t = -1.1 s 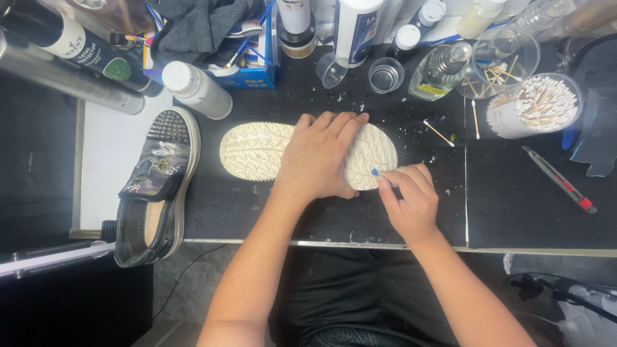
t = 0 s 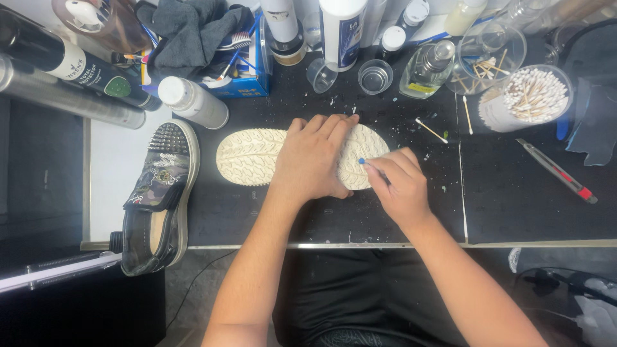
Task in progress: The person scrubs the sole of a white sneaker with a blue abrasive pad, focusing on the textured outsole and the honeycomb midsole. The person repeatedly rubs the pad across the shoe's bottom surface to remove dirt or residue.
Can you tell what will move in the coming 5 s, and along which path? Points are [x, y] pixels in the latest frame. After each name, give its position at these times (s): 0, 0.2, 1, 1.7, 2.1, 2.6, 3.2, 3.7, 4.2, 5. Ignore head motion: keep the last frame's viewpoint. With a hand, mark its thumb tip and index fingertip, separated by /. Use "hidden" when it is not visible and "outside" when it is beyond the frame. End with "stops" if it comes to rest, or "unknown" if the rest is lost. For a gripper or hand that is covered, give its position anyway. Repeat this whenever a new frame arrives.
small worn blue abrasive scrap: [362, 162] [377, 148] [397, 161] [452, 160] [476, 120] stops
gray-blue sandpaper sheet: [596, 131] [596, 131] [596, 131] [596, 131] [596, 131] [592, 118] [496, 159] [408, 198] [404, 205] [440, 192]
left hand: [343, 196]/[353, 117] [342, 197]/[353, 116] [342, 197]/[352, 114] [345, 196]/[356, 113] [344, 196]/[356, 111] [363, 167]/[356, 115] [422, 203]/[448, 177] [405, 196]/[406, 187] [415, 193]/[414, 186] [446, 175]/[432, 158]
right hand: [368, 169]/[370, 165] [382, 152]/[383, 146] [397, 165]/[394, 161] [444, 165]/[447, 160] [492, 141]/[508, 126] [587, 139]/outside [420, 194]/[422, 191] [411, 188]/[407, 187] [417, 177]/[411, 176] [508, 164]/[531, 160]

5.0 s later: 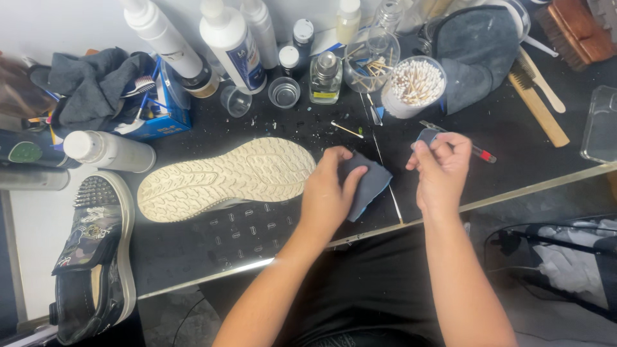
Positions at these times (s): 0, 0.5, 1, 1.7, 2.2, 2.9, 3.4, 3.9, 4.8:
gray-blue sandpaper sheet: [366, 184] [440, 145] stops
small gray sandpaper piece: [427, 137] [410, 147] [356, 196] [339, 184] [308, 174] [304, 179] [310, 172] [313, 174] [301, 172]
left hand: [362, 168]/[346, 156] [397, 170]/[394, 151] [353, 205]/[349, 198] [283, 197]/[280, 193] [250, 141]/[243, 159] [250, 142]/[244, 157] stops
right hand: [420, 145]/[437, 138] [413, 158]/[416, 137] [361, 200]/[353, 186] [338, 181]/[337, 180] [308, 178]/[314, 177] [303, 181]/[306, 181] [312, 175]/[316, 175] [314, 177]/[316, 176] [302, 175]/[307, 177]

